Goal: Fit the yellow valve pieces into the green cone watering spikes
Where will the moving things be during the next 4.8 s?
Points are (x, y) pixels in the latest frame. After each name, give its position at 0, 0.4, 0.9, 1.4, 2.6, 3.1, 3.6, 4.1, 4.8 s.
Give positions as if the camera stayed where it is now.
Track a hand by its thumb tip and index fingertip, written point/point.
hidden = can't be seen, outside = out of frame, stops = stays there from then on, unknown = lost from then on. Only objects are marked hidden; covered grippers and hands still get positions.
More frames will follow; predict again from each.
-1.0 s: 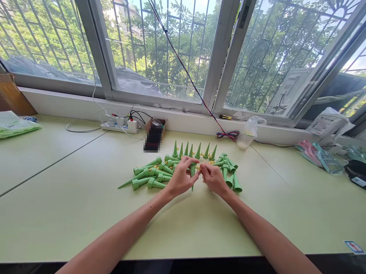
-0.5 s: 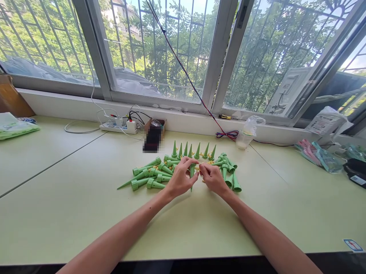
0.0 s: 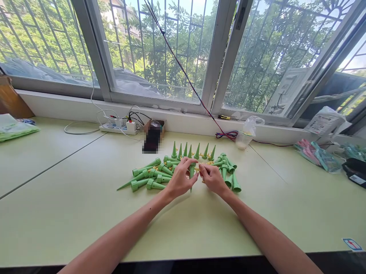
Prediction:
green cone watering spike: (192, 173) (193, 173) (194, 164) (194, 163) (202, 159) (204, 157) stops
green cone watering spike: hidden hidden hidden hidden (180, 170) hidden hidden hidden (182, 162)
left hand: (197, 173)/(200, 163) (199, 171)/(199, 164) (190, 160)/(189, 157) (191, 161)/(188, 159) (201, 178)/(205, 181) (189, 169)/(193, 169) (179, 170)/(185, 170) (180, 169)/(183, 166) (186, 161)/(187, 159)
right hand: (200, 165)/(203, 177) (201, 163)/(203, 176) (199, 169)/(199, 165) (199, 167)/(199, 164) (206, 155)/(204, 158) (206, 155)/(205, 150) (193, 168)/(188, 168) (190, 175)/(184, 176) (185, 177)/(184, 177)

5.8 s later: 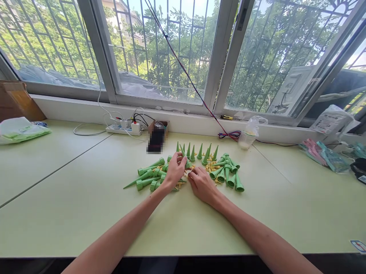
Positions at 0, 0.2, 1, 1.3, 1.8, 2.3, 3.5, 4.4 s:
green cone watering spike: (186, 160) (186, 161) (191, 163) stops
left hand: (189, 156)/(186, 157) (188, 156)/(187, 157) (193, 159)/(193, 163) (196, 161)/(194, 165) (195, 161)/(194, 166) (196, 161)/(195, 162) stops
right hand: (190, 177)/(188, 180) (191, 175)/(189, 178) (203, 165)/(198, 164) (201, 166)/(196, 165) (200, 168)/(195, 167) (202, 166)/(197, 165) (199, 168)/(198, 172) (198, 168)/(199, 169)

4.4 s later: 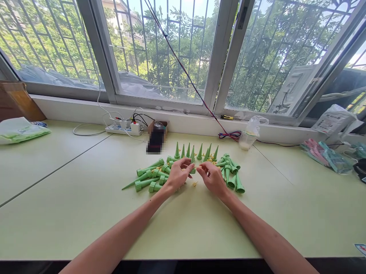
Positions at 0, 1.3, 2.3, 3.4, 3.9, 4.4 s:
left hand: (197, 164)/(195, 163) (197, 164)/(194, 165) (198, 166)/(195, 165) (197, 162)/(193, 165) (200, 167)/(196, 167) (201, 172)/(198, 163)
right hand: (198, 168)/(199, 170) (199, 169)/(197, 164) (200, 169)/(199, 175) (197, 171)/(195, 170) (200, 169)/(202, 177) (204, 165)/(204, 172)

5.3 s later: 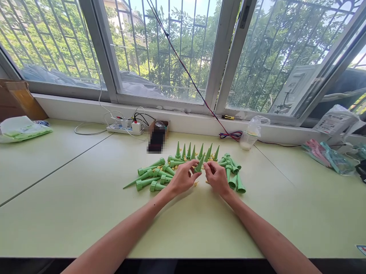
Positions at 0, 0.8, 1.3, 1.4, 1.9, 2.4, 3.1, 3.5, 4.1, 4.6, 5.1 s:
left hand: (202, 173)/(201, 164) (200, 171)/(198, 162) (201, 170)/(199, 162) (201, 168)/(198, 162) (201, 165)/(198, 163) (202, 167)/(199, 166) (203, 173)/(203, 165) (200, 164)/(197, 163) (203, 168)/(199, 164) (201, 169)/(200, 162) (200, 163)/(199, 166)

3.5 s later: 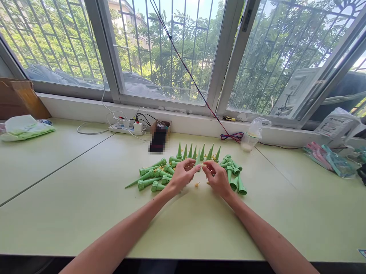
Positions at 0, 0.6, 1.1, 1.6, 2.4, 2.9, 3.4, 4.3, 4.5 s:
green cone watering spike: (198, 161) (200, 161) (201, 163) (200, 161) (202, 163) (202, 167) (201, 166) stops
left hand: (201, 165)/(198, 164) (204, 168)/(200, 165) (203, 170)/(201, 163) (201, 164)/(200, 166) (204, 169)/(201, 164) (205, 175)/(202, 166) (204, 175)/(203, 167) stops
right hand: (204, 167)/(203, 166) (205, 168)/(205, 174) (205, 167)/(206, 177) (203, 167)/(203, 167) (206, 167)/(207, 172) (207, 166)/(211, 176) (206, 165)/(210, 176) (204, 168)/(206, 175) (204, 166)/(207, 177)

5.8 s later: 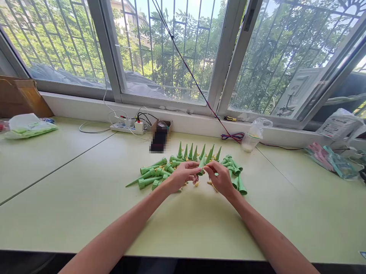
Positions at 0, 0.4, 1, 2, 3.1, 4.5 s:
left hand: (204, 169)/(203, 168) (205, 171)/(204, 170) (209, 176)/(203, 169) (200, 169)/(202, 161) (202, 169)/(204, 164) (206, 170)/(205, 168)
right hand: (206, 167)/(206, 172) (206, 168)/(207, 174) (208, 166)/(210, 176) (204, 164)/(206, 174) (202, 169)/(208, 178) (202, 168)/(206, 179)

